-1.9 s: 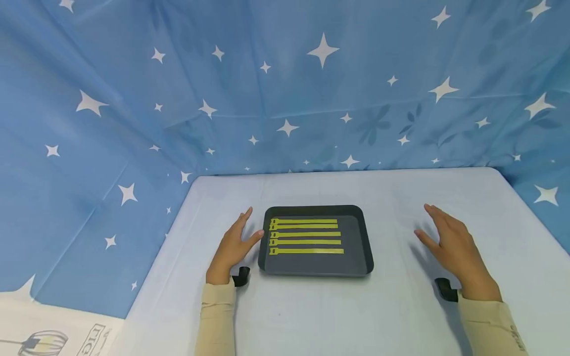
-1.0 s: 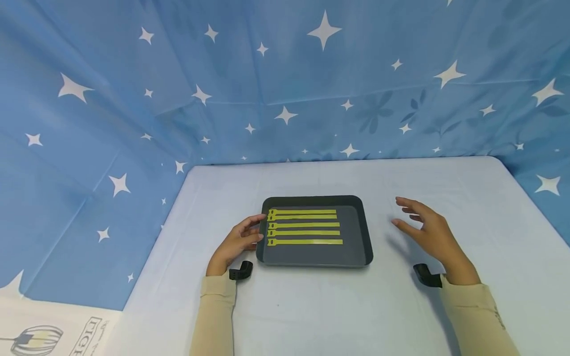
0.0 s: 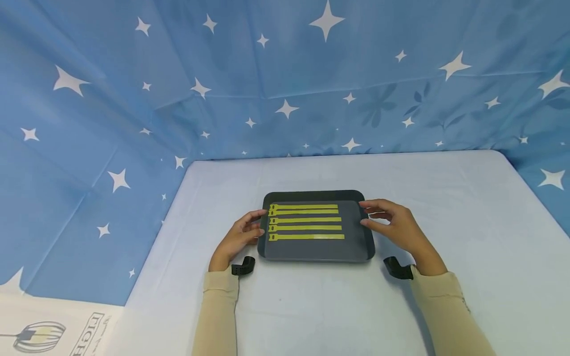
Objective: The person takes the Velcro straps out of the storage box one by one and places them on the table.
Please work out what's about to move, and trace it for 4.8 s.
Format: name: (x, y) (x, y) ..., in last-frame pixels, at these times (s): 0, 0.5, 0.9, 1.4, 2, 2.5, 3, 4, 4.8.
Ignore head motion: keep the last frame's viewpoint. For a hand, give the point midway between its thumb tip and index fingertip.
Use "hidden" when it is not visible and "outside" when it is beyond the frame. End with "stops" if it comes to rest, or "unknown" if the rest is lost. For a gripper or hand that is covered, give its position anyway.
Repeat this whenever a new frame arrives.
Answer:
yellow Velcro strap: (307, 236) (307, 236) (307, 236) (307, 236) (306, 236) (306, 240) (308, 229) (352, 237) (379, 223)
right hand: (366, 214) (347, 219) (336, 223) (329, 230) (322, 235) (323, 238) (327, 234) (354, 223) (385, 214)

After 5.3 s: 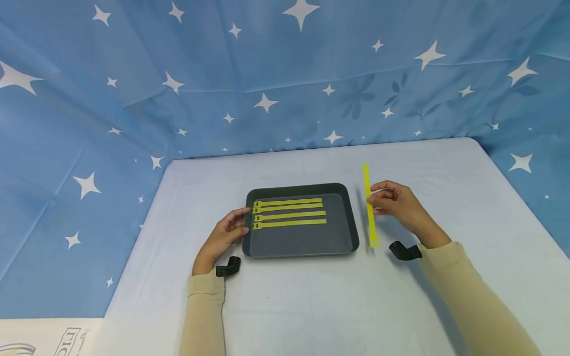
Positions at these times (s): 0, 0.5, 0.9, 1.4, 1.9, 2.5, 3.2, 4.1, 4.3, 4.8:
yellow Velcro strap: (370, 206) (369, 203) (368, 205) (367, 208) (366, 209) (351, 206) stops
right hand: (374, 196) (373, 196) (372, 199) (371, 202) (374, 202) (368, 191) (347, 192) (318, 198) (312, 202) (307, 212)

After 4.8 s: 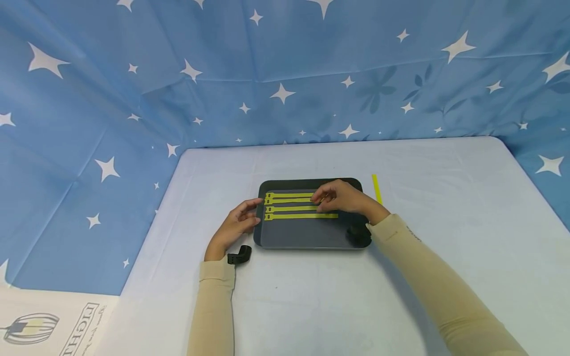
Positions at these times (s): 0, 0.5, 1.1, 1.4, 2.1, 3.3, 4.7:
yellow Velcro strap: (301, 216) (301, 216) (302, 219) (302, 221) (334, 214) (378, 205) (398, 205)
right hand: (320, 207) (319, 215) (319, 218) (318, 218) (331, 196) (382, 196) (402, 195)

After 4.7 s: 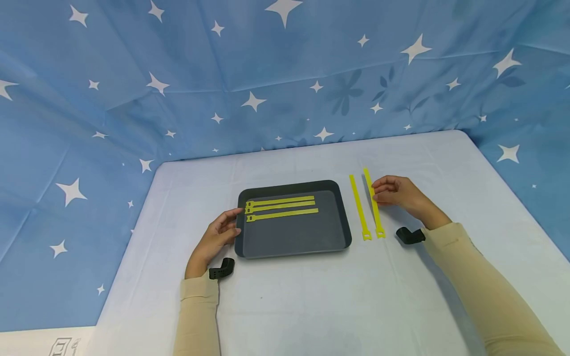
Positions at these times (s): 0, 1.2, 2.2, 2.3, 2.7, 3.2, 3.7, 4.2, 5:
yellow Velcro strap: (374, 203) (372, 206) (352, 208) stops
right hand: (377, 193) (376, 197) (361, 185) (359, 185) (347, 183) (333, 185) (320, 188) (309, 194) (296, 206)

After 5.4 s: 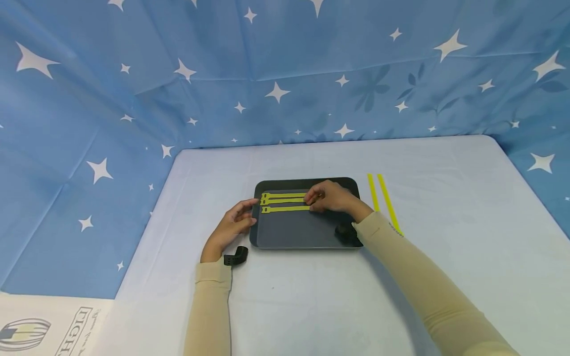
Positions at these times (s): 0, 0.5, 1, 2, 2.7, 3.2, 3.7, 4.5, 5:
yellow Velcro strap: (297, 209) (298, 212) (299, 212) (331, 193) (359, 188) (378, 188) (398, 189) (421, 197) (421, 200)
right hand: (312, 207) (313, 210) (312, 211) (333, 183) (361, 185) (377, 184) (393, 183) (410, 191) (410, 197)

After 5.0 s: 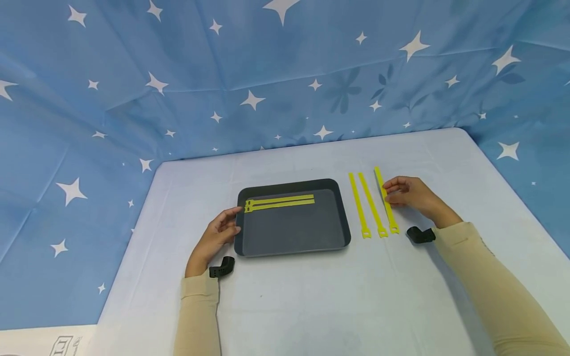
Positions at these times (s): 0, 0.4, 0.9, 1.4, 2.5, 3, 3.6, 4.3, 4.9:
yellow Velcro strap: (386, 200) (386, 202) (373, 203) stops
right hand: (389, 194) (389, 196) (389, 190) (377, 184) (336, 183) (319, 187) (305, 192) (299, 199) (300, 204)

